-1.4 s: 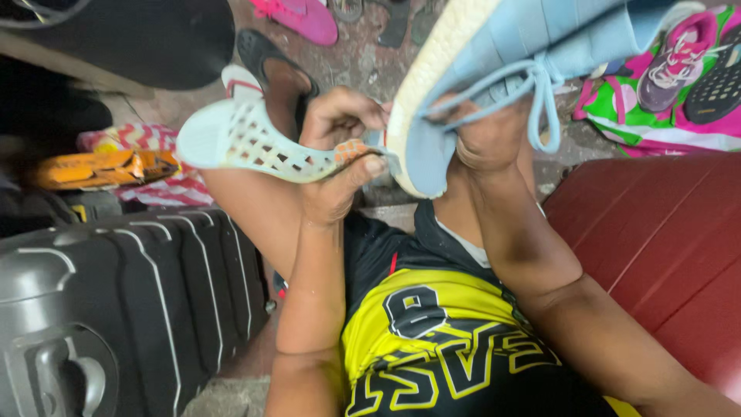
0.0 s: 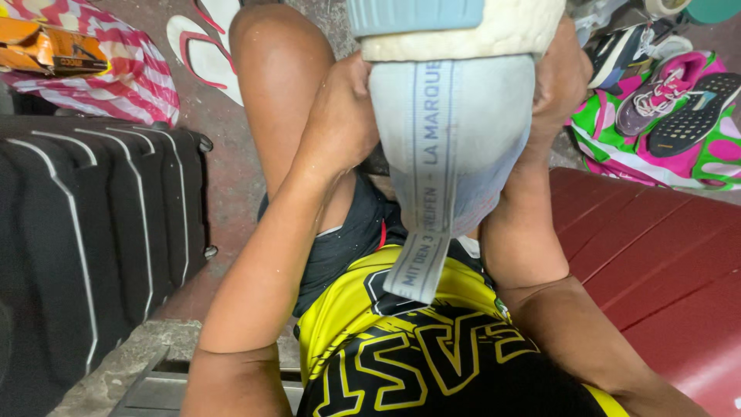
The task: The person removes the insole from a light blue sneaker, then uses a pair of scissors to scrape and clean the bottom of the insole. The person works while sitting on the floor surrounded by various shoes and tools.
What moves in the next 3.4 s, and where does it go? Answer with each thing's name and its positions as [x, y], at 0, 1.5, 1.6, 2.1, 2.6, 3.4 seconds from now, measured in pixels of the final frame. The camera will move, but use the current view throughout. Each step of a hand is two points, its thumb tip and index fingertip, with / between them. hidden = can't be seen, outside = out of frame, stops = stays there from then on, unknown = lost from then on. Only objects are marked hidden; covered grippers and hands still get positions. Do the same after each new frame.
light blue sneaker with white and orange sole: [452, 81] [522, 72] [517, 71] [488, 83] [476, 85] [469, 104]
left hand: [396, 78]/[411, 69] [446, 97]/[440, 101] [446, 99]/[442, 100] [447, 97]/[445, 91] [439, 97]/[440, 100] [442, 99]/[437, 105]
right hand: [483, 40]/[500, 29] [502, 74]/[520, 56] [501, 78]/[518, 59] [511, 65]/[531, 51] [494, 84]/[513, 68] [493, 88]/[513, 73]

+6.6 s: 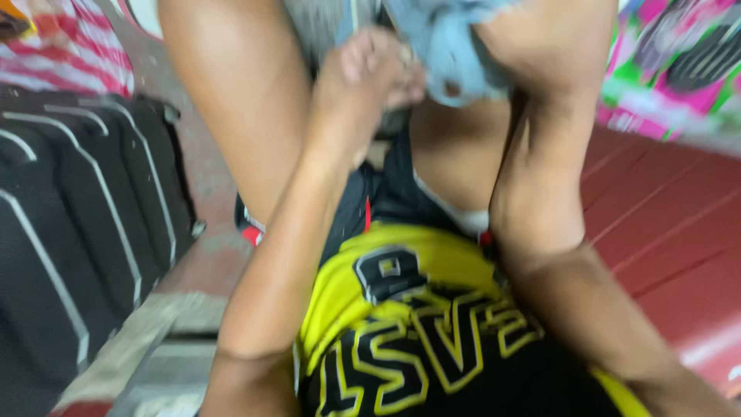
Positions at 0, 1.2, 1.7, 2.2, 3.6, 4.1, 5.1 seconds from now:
light blue sneaker with white and orange sole: [452, 41] outside outside outside outside outside outside
light blue perforated sole piece: hidden [290, 34] [299, 44] [408, 47] outside outside [428, 26]
left hand: [399, 52]/[406, 49] [430, 83]/[424, 56] [430, 73]/[414, 65] [435, 66]/[419, 43] [445, 54]/[426, 41] [452, 34]/[440, 16] [469, 100]/[446, 87]
right hand: [480, 10]/outside outside outside outside outside outside outside

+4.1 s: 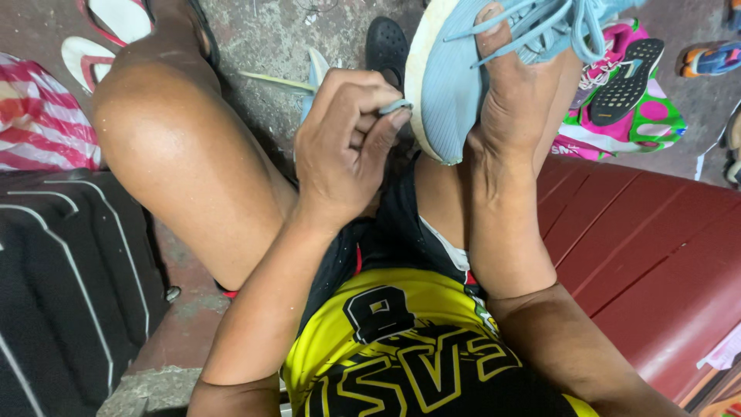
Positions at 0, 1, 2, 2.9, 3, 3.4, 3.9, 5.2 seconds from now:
light blue sneaker with white and orange sole: [469, 52] [538, 62] [632, 102] [536, 38] [525, 29] [472, 47] [548, 75] [668, 44]
light blue perforated sole piece: [299, 85] [394, 98] [458, 180] [391, 145] [387, 157] [266, 118] [299, 85] [295, 56]
left hand: [406, 110]/[395, 98] [429, 164]/[408, 157] [466, 159]/[449, 128] [416, 144]/[414, 120] [411, 144]/[411, 128] [389, 138]/[397, 126] [309, 31]/[301, 23] [295, 2]/outside
right hand: [488, 27]/[500, 5] [576, 53]/[539, 3] [639, 42]/[618, 23] [616, 1]/outside outside [496, 15]/[441, 2] [596, 18]/[567, 8] [725, 3]/outside

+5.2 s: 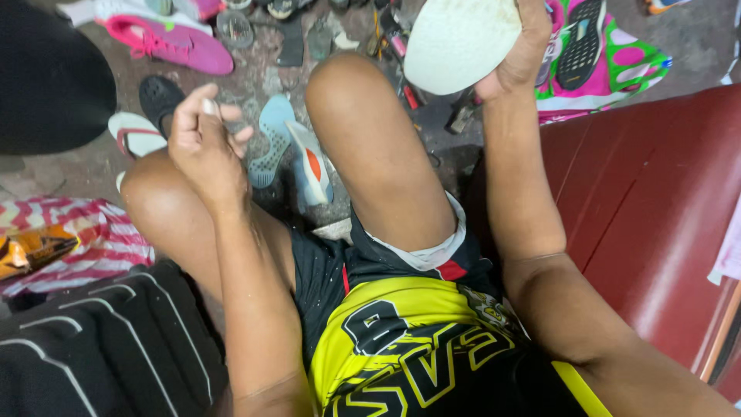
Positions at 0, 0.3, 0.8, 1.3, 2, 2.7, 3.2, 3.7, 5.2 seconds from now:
light blue sneaker with white and orange sole: [465, 29] [431, 77] [426, 126] [417, 94] [383, 113] stops
dark metal scissors: hidden hidden hidden hidden hidden hidden [440, 95] hidden [399, 49]
left hand: [205, 108]/[215, 102] [203, 91]/[222, 111] [277, 61]/[292, 69] [278, 69]/[280, 81] [282, 84]/[295, 90] [292, 79]/[304, 83] [292, 80]/[305, 88] [282, 84]/[283, 87] [317, 72]/[302, 55]
right hand: outside [434, 69]/[425, 68] [422, 101]/[428, 100] [415, 60]/[416, 63] [419, 131]/[421, 119] [434, 130]/[423, 107] [434, 110]/[446, 105] unknown

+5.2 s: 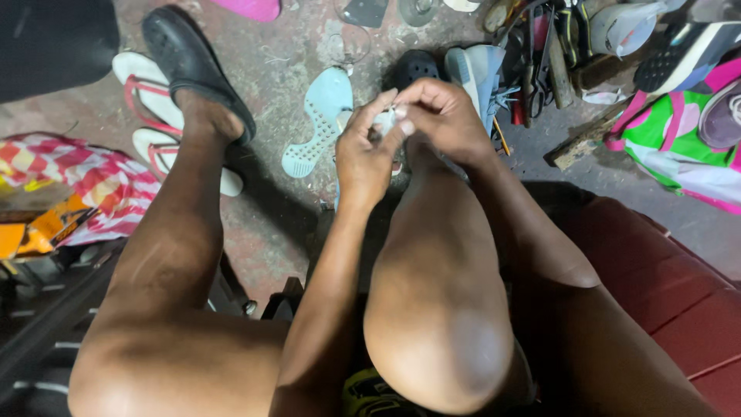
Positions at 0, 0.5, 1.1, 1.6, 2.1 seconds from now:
small grey-white rag: [386, 118] [422, 86] [425, 105] [434, 100] [426, 90]
left hand: [407, 124]/[391, 89] [422, 96]/[418, 73] [427, 110]/[420, 98] [430, 104]/[427, 85] [427, 94]/[418, 88]
right hand: [397, 108]/[392, 104] [426, 66]/[414, 66] [426, 83]/[422, 82] [431, 80]/[423, 74] [424, 75]/[418, 65]

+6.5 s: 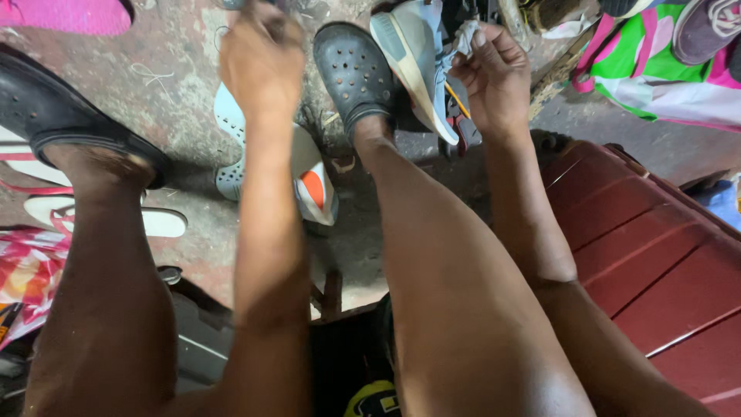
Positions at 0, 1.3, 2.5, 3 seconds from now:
light blue sneaker with white and orange sole: [417, 67] hidden outside outside
small grey-white rag: [467, 38] hidden hidden outside

